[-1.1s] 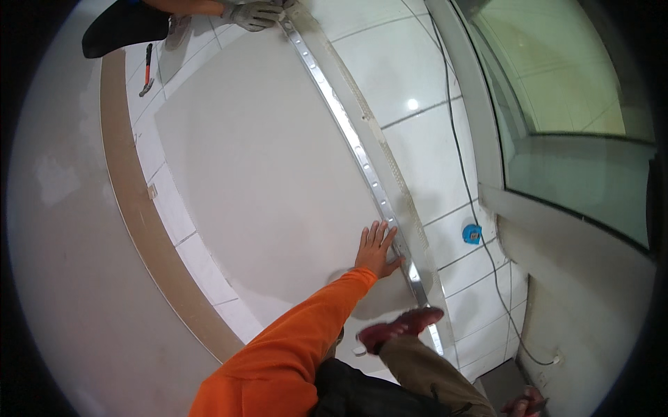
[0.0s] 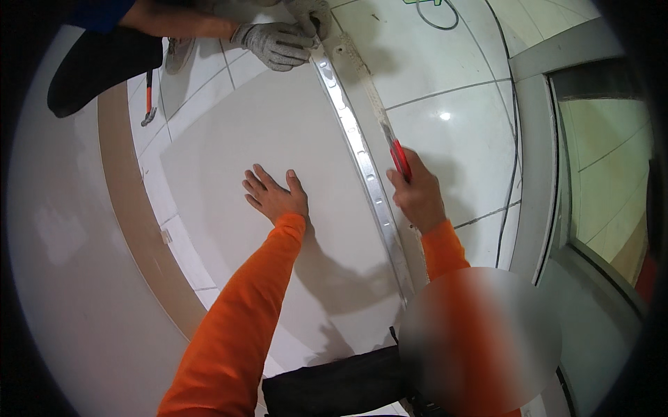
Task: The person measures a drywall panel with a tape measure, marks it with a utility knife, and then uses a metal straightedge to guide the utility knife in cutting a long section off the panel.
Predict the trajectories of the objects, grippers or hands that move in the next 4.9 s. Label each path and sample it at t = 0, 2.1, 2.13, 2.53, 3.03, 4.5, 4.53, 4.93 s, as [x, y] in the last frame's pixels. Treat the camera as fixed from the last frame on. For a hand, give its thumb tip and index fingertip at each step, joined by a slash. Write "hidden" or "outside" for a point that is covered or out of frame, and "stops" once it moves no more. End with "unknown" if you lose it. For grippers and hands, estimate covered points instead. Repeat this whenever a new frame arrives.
red utility knife: [398, 154] [368, 89] [368, 76] [336, 46] [330, 45] [329, 43] [330, 43] [345, 66]
right hand: [397, 173]/[402, 154] [370, 101]/[379, 92] [371, 95]/[379, 86] [343, 66]/[348, 64] [338, 71]/[340, 68] [341, 66]/[348, 69] [340, 66]/[347, 69] [361, 93]/[361, 89]

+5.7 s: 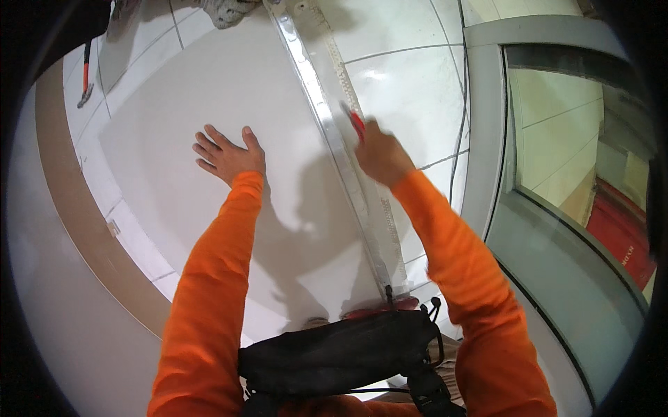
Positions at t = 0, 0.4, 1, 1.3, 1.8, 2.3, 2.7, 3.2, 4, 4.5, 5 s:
red utility knife: [357, 124] [329, 96] [319, 13] [290, 0] [326, 83] [359, 173] [380, 196] [372, 231] [379, 247] [401, 264] [380, 244]
right hand: [364, 142]/[370, 135] [335, 115]/[338, 111] [324, 35]/[328, 29] [296, 18]/[300, 19] [305, 43]/[306, 37] [368, 196]/[371, 184] [388, 221]/[390, 206] [380, 254]/[381, 238] [385, 267]/[386, 258] [402, 273]/[406, 266] [382, 261]/[383, 251]

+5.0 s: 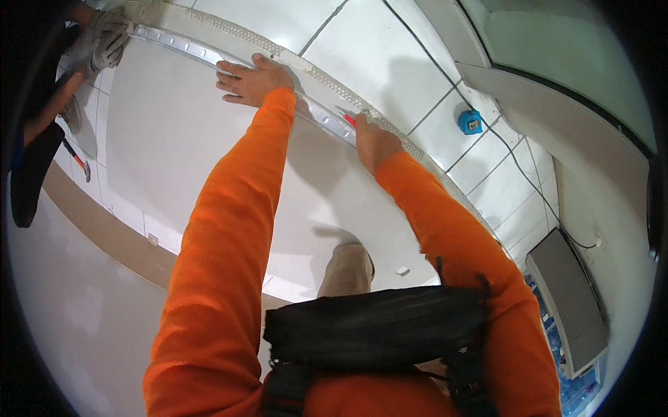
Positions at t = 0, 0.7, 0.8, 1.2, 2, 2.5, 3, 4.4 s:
red utility knife: [351, 121] [402, 162] [366, 135] [439, 203] [406, 171] [458, 224] [440, 203] [398, 175]
right hand: [364, 139]/[363, 128] [411, 176]/[409, 164] [376, 140]/[377, 141] [446, 213]/[445, 203] [417, 187]/[413, 175] [462, 233]/[462, 224] [444, 216]/[442, 203] [403, 197]/[407, 178]

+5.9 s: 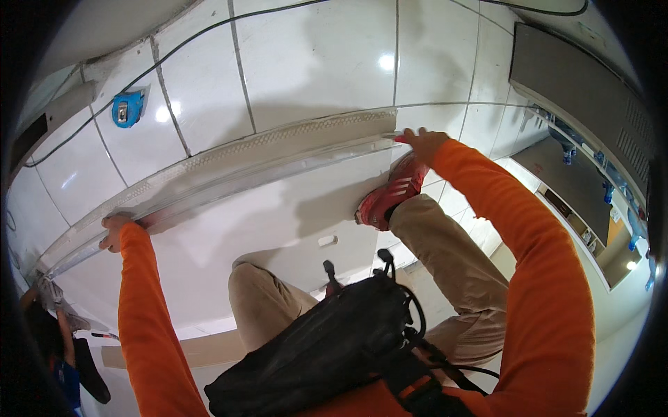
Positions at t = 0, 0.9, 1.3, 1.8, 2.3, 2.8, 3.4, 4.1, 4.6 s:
red utility knife: [403, 139] [200, 191] [433, 132] [424, 119] [120, 217] [406, 130] [260, 158] [256, 73] [250, 98]
long metal straightedge: [198, 202] [198, 202] [198, 202] [198, 202] [198, 202] [198, 202] [141, 220] [95, 192] [331, 344]
left hand: [106, 221]/[106, 245] [105, 219]/[106, 245] [106, 218]/[108, 245] [108, 215]/[103, 243] [96, 230]/[99, 245] [95, 231]/[99, 246] [175, 250]/[165, 263] [170, 253]/[162, 266] [175, 249]/[161, 265]
right hand: [417, 151]/[410, 137] [226, 198]/[214, 182] [439, 147]/[433, 132] [422, 127]/[422, 116] [130, 214]/[130, 204] [416, 145]/[401, 125] [266, 179]/[258, 146] [246, 88]/[245, 64] [246, 100]/[246, 93]

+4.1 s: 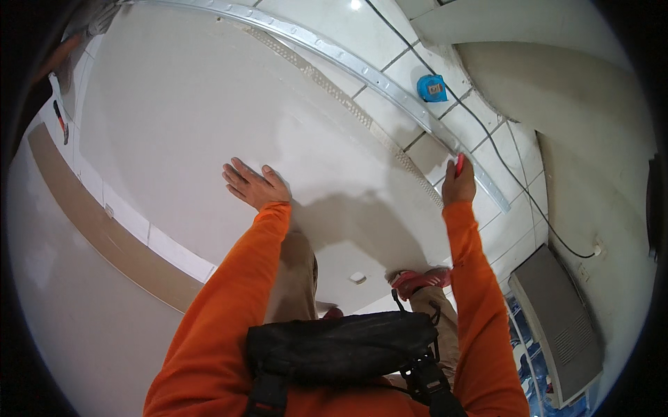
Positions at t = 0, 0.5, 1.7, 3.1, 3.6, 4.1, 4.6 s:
red utility knife: [459, 165] [440, 168] [457, 192] [484, 230] [433, 401] outside [302, 405]
long metal straightedge: [360, 71] [446, 337] stops
large drywall panel: [248, 167] [248, 167] [289, 177] [267, 150] [277, 241] [200, 317] [199, 323]
left hand: [265, 166]/[233, 161] [267, 168]/[235, 160] [328, 317]/[317, 309] [307, 296]/[315, 294] [306, 372]/[284, 343] outside outside
right hand: [447, 163]/[459, 153] [438, 166]/[441, 163] [456, 196]/[454, 182] [470, 229]/[471, 219] outside/[400, 398] outside [302, 414]/[293, 406]

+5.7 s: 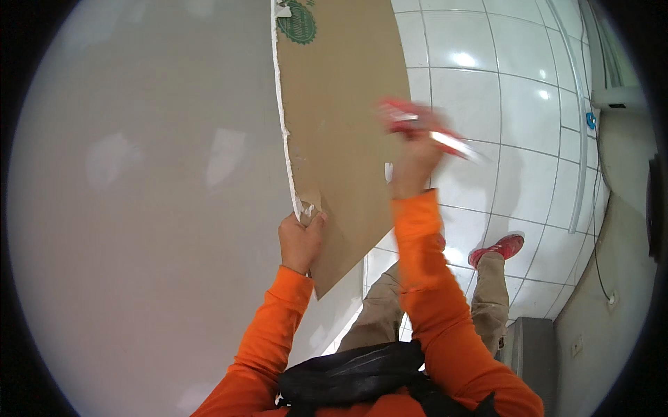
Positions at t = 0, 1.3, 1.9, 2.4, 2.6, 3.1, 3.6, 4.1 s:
red utility knife: [423, 127] [491, 299] [476, 312] [539, 253] [565, 240] [391, 259] [406, 252] [344, 252]
large drywall panel: [342, 94] [359, 76] [368, 79] [363, 97] [364, 105] [339, 140] [327, 136] [321, 135]
left hand: [320, 215]/[316, 218] [321, 241]/[320, 234] [372, 264]/[374, 258] [376, 284]/[374, 270] [384, 288]/[380, 268] [328, 277]/[327, 275] [312, 274]/[311, 271] [300, 269]/[298, 266]
right hand: [403, 107]/[391, 100] [490, 286]/[486, 290] [479, 302]/[473, 304] [548, 243]/[548, 231] [580, 213]/[578, 183] [433, 227]/[413, 239] [419, 240]/[400, 242] [365, 223]/[361, 248]

